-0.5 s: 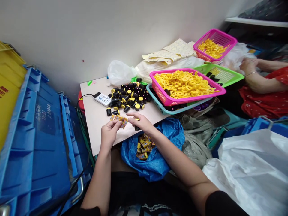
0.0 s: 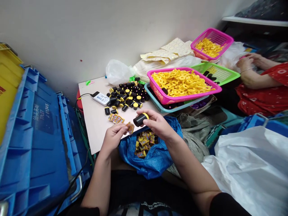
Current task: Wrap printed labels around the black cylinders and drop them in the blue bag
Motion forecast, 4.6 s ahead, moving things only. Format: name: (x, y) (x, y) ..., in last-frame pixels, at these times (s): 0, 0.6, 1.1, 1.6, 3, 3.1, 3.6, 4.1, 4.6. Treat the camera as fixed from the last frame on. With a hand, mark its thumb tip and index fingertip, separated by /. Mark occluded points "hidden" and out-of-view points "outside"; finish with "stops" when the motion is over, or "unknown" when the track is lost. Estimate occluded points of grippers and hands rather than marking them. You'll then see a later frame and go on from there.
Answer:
black cylinder with yellow cap: (140, 119) (143, 124) (141, 127) (140, 130) hidden hidden hidden hidden hidden
black cylinder with yellow cap: (135, 105) (135, 105) (135, 105) (135, 105) (136, 110) (135, 112) (143, 121) (143, 123) (141, 134)
yellow printed label: hidden hidden hidden hidden (117, 119) (122, 122) (133, 130) (134, 129) (137, 134)
left hand: (128, 127)/(130, 131) (132, 127)/(134, 124) (136, 127)/(135, 122) (143, 133)/(140, 126) (115, 118)/(113, 117) (120, 120)/(118, 121) (130, 125)/(130, 126) (136, 127)/(133, 124) (147, 139)/(142, 129)
right hand: (142, 121)/(138, 112) (143, 128)/(138, 118) (142, 133)/(139, 122) (143, 130)/(136, 123) (136, 111)/(136, 106) (136, 113)/(135, 108) (145, 122)/(140, 117) (144, 128)/(141, 118) (144, 130)/(135, 125)

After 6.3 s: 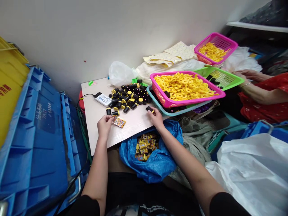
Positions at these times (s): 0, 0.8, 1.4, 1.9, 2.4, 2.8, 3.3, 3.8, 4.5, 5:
black cylinder with yellow cap: (150, 110) (141, 128) (143, 132) (141, 134) hidden hidden hidden hidden hidden hidden
black cylinder with yellow cap: (134, 106) (134, 106) (134, 106) (134, 106) (134, 106) (135, 108) (141, 117) (141, 129) (141, 127) (138, 133)
yellow printed label: (119, 122) (134, 137) (133, 133) (136, 135) hidden hidden hidden hidden hidden hidden
yellow printed label: hidden hidden hidden (120, 122) (120, 122) (120, 123) (120, 123) (130, 127) (132, 131) (132, 133)
left hand: (114, 118)/(113, 117) (133, 132)/(130, 132) (143, 139)/(138, 129) (146, 140)/(143, 130) (141, 139)/(140, 129) (119, 121)/(116, 119) (117, 120)/(113, 115) (134, 131)/(129, 122) (132, 129)/(132, 125) (138, 135)/(135, 128)
right hand: (148, 111)/(148, 108) (144, 130)/(140, 123) (148, 131)/(140, 126) (145, 132)/(140, 131) (140, 114)/(139, 113) (132, 110)/(134, 106) (139, 114)/(139, 115) (132, 129)/(136, 133) (142, 131)/(136, 121) (140, 131)/(134, 128)

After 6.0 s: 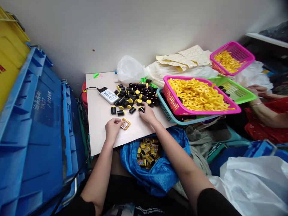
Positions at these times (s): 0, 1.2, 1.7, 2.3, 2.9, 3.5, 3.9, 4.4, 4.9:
black cylinder with yellow cap: (142, 109) (143, 125) (144, 127) (145, 130) (157, 137) (165, 130) (158, 133) (156, 134) (154, 140)
yellow printed label: (125, 124) (129, 126) (125, 123) (130, 126) (142, 132) (142, 136) (144, 139) (146, 139) (147, 141)
left hand: (123, 121)/(122, 121) (125, 119)/(126, 116) (111, 114)/(111, 111) (127, 122)/(128, 119) (146, 136)/(145, 131) (143, 134)/(140, 129) (145, 135)/(143, 130) (147, 136)/(146, 129) (155, 142)/(150, 133)
right hand: (141, 112)/(139, 106) (133, 125)/(132, 118) (127, 122)/(129, 115) (134, 126)/(135, 129) (146, 135)/(143, 133) (169, 130)/(162, 119) (163, 135)/(159, 125) (156, 139)/(155, 128) (157, 136)/(147, 134)

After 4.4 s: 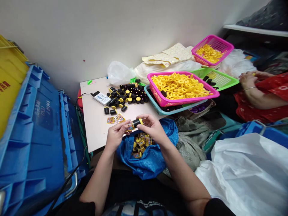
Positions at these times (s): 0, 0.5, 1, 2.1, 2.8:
black cylinder with yellow cap: (124, 109) (124, 109) (124, 109) (139, 123) (145, 118)
yellow printed label: (111, 120) (111, 120) (111, 120) (126, 122) (129, 126)
left hand: (129, 125)/(130, 121) (136, 130)/(134, 123) (122, 124)/(123, 122) (127, 123)/(125, 119) (130, 125)/(129, 122)
right hand: (136, 126)/(137, 118) (137, 124)/(131, 125) (132, 111)/(132, 112) (131, 129)/(138, 118) (145, 117)/(142, 111)

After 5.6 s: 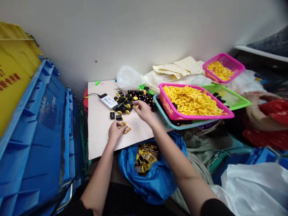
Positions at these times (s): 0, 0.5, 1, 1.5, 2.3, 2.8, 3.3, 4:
black cylinder with yellow cap: hidden (135, 109) (154, 136) (152, 143) (148, 148) hidden hidden hidden
black cylinder with yellow cap: hidden hidden hidden hidden hidden hidden (145, 112) (152, 132)
yellow printed label: (125, 127) (117, 125) (146, 143) (147, 144) (149, 150) hidden hidden hidden
left hand: (125, 126)/(122, 125) (117, 124)/(116, 119) (142, 137)/(141, 137) (151, 148)/(146, 136) (158, 154)/(153, 144) (145, 147)/(143, 136) (117, 120)/(117, 118) (116, 121)/(118, 119)

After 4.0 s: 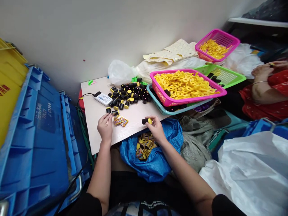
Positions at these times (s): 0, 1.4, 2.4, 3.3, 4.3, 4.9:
black cylinder with yellow cap: (147, 121) (143, 126) hidden hidden hidden hidden
black cylinder with yellow cap: hidden hidden hidden (139, 117) (136, 122) (139, 130)
yellow printed label: (118, 121) (133, 132) hidden hidden hidden hidden
yellow printed label: hidden hidden (117, 120) (113, 125) (119, 122) (123, 122)
yellow printed label: hidden (122, 122) (122, 122) (122, 122) (129, 115) (129, 112)
left hand: (112, 116)/(113, 114) (131, 128)/(133, 125) (146, 139)/(147, 132) (117, 124)/(110, 131) (117, 119)/(117, 120) (126, 126)/(126, 124)
right hand: (146, 122)/(147, 118) (146, 129)/(145, 121) (147, 113)/(144, 114) (137, 120)/(138, 115) (128, 117)/(132, 121) (130, 122)/(126, 122)

